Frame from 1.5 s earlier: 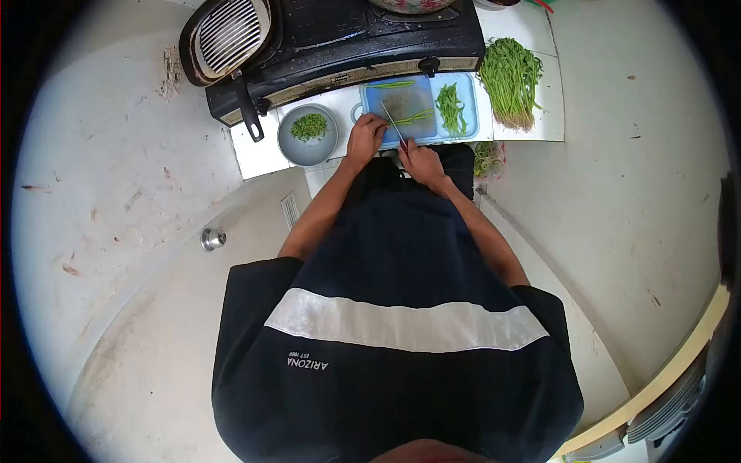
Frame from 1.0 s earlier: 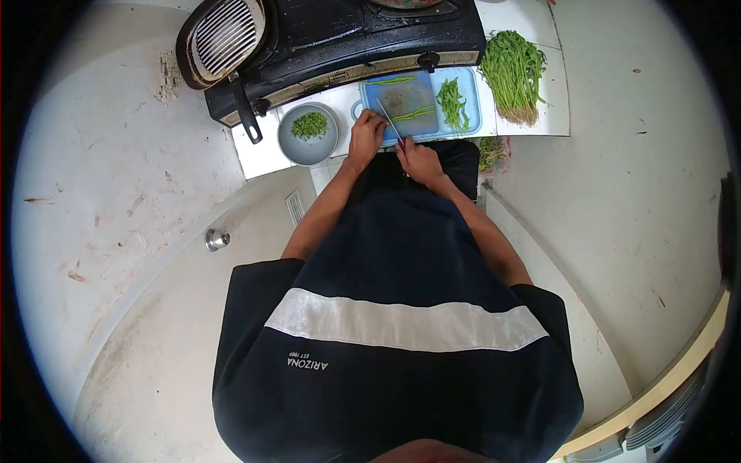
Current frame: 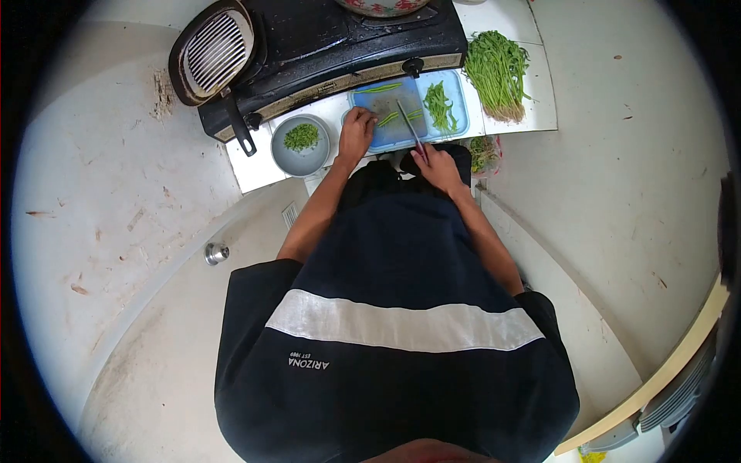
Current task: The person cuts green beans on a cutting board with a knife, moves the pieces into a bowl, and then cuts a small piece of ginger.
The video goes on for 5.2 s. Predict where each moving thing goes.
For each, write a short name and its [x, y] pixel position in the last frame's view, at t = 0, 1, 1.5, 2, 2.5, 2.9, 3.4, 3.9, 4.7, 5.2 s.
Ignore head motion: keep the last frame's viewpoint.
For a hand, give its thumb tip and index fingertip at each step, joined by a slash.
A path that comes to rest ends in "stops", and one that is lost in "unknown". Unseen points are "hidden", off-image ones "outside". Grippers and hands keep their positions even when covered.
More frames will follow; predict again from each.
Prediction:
knife with red handle: [413, 131] [433, 146] [433, 147] [438, 141] [442, 142] [443, 143] [435, 143] stops
small bunch of green beans: [394, 117] [410, 111] [411, 113] [413, 112] [417, 111] [425, 106] [414, 113] stops
left hand: [373, 121]/[375, 117] [404, 106]/[407, 97] [413, 119]/[412, 109] [418, 116]/[413, 109] [420, 108]/[417, 97] [430, 105]/[430, 100] [415, 118]/[413, 111] stops
right hand: [413, 155]/[423, 155] [440, 155]/[431, 169] [439, 155]/[431, 170] [442, 152]/[441, 166] [444, 158]/[445, 170] [444, 160]/[448, 173] [439, 157]/[438, 171] stops

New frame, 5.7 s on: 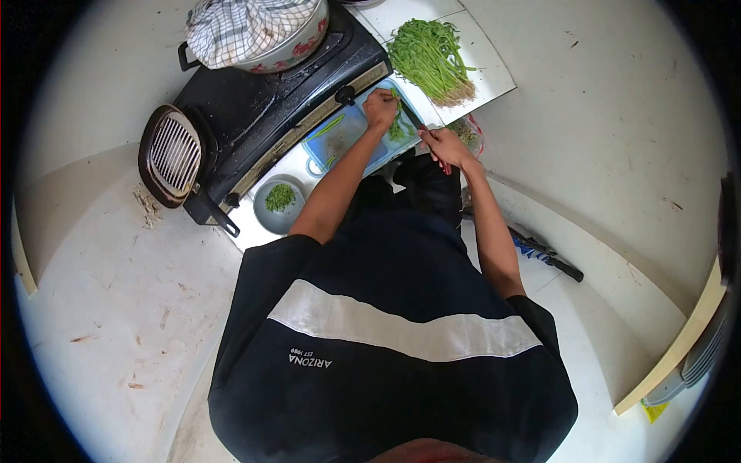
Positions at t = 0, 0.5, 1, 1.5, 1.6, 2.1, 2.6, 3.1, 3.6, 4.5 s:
knife with red handle: [420, 126] [420, 122] [394, 142] [370, 153] [367, 152] [375, 145] [386, 143] [382, 143] [380, 144] [375, 147]
small bunch of green beans: [329, 126] [329, 126] [329, 126] [329, 126] [328, 127] [341, 133] [333, 142] [334, 140] [337, 139] [346, 135]
left hand: [400, 98]/[391, 95] [391, 102]/[386, 99] [321, 146]/[322, 142] [321, 151]/[314, 142] [325, 143]/[318, 130] [337, 144]/[336, 134] [302, 153]/[299, 144] [314, 151]/[318, 143] [332, 144]/[331, 135] [345, 142]/[346, 134]
right hand: [419, 132]/[425, 149] [423, 136]/[433, 145] [402, 161]/[412, 169] [383, 170]/[397, 170] [380, 170]/[395, 169] [386, 163]/[400, 166] [395, 161]/[405, 164] [391, 160]/[402, 162] [392, 163]/[405, 165] [383, 163]/[397, 165]

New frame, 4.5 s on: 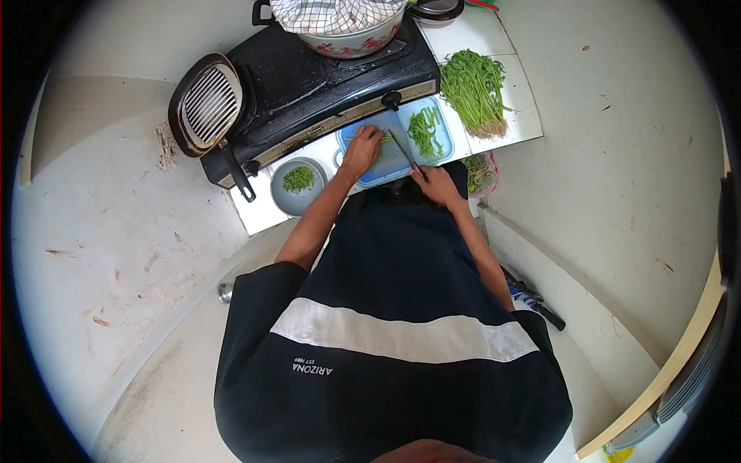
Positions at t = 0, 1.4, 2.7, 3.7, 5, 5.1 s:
knife with red handle: [406, 155] [397, 154] [391, 154] [386, 158] [380, 152] [380, 154]
left hand: [380, 144]/[383, 136] [371, 148]/[371, 140] [350, 145]/[348, 138] [367, 147]/[370, 143] stops
right hand: [411, 172]/[421, 178] [401, 172]/[412, 175] [397, 174]/[407, 176] [390, 174]/[402, 177] [381, 169]/[394, 172] [383, 170]/[396, 173]

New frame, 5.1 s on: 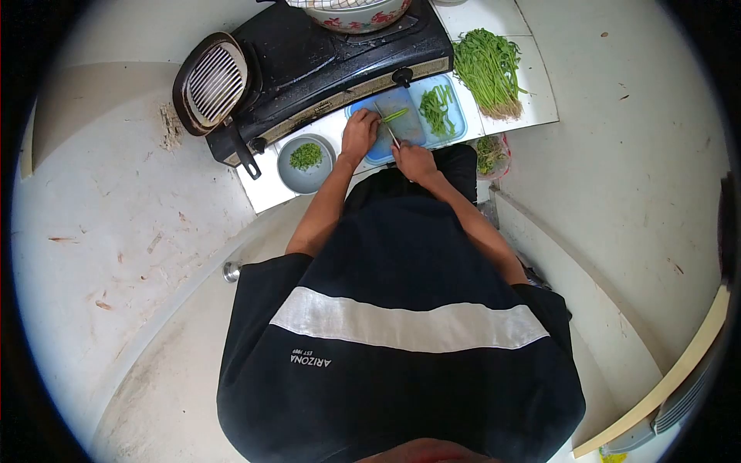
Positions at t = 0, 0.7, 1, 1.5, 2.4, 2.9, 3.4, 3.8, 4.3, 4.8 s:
knife with red handle: [390, 131] [422, 139] [423, 138] [417, 139] [475, 121] [478, 114] [431, 148] [405, 139] stops
small bunch of green beans: [389, 117] [399, 110] [394, 111] [398, 109] [449, 93] stops
left hand: [378, 121]/[379, 118] [395, 105]/[396, 101] [381, 96]/[384, 93] [395, 116]/[398, 106] [449, 99]/[446, 90] [434, 86]/[433, 85] [357, 129]/[354, 121] [370, 135]/[372, 129] [376, 130]/[378, 126] [378, 129]/[379, 126]
right hand: [393, 147]/[406, 151] [427, 158]/[432, 174] [432, 151]/[435, 161] [425, 148]/[428, 156] [478, 127]/[483, 136] [480, 127]/[488, 132] [442, 162]/[448, 165] [417, 153]/[427, 152] [412, 158]/[421, 154] [413, 158]/[421, 154]

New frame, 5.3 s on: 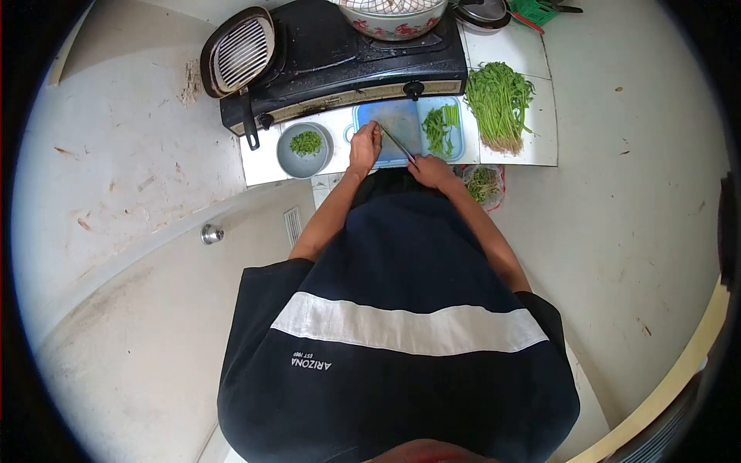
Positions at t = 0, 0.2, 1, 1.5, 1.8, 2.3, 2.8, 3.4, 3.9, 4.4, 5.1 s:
right hand: [408, 165]/[417, 165] [409, 164]/[418, 165] [406, 163]/[415, 164] [399, 156]/[408, 158] [396, 153]/[405, 156] [400, 156]/[409, 157] [394, 157]/[404, 158] [398, 159]/[407, 160] stops

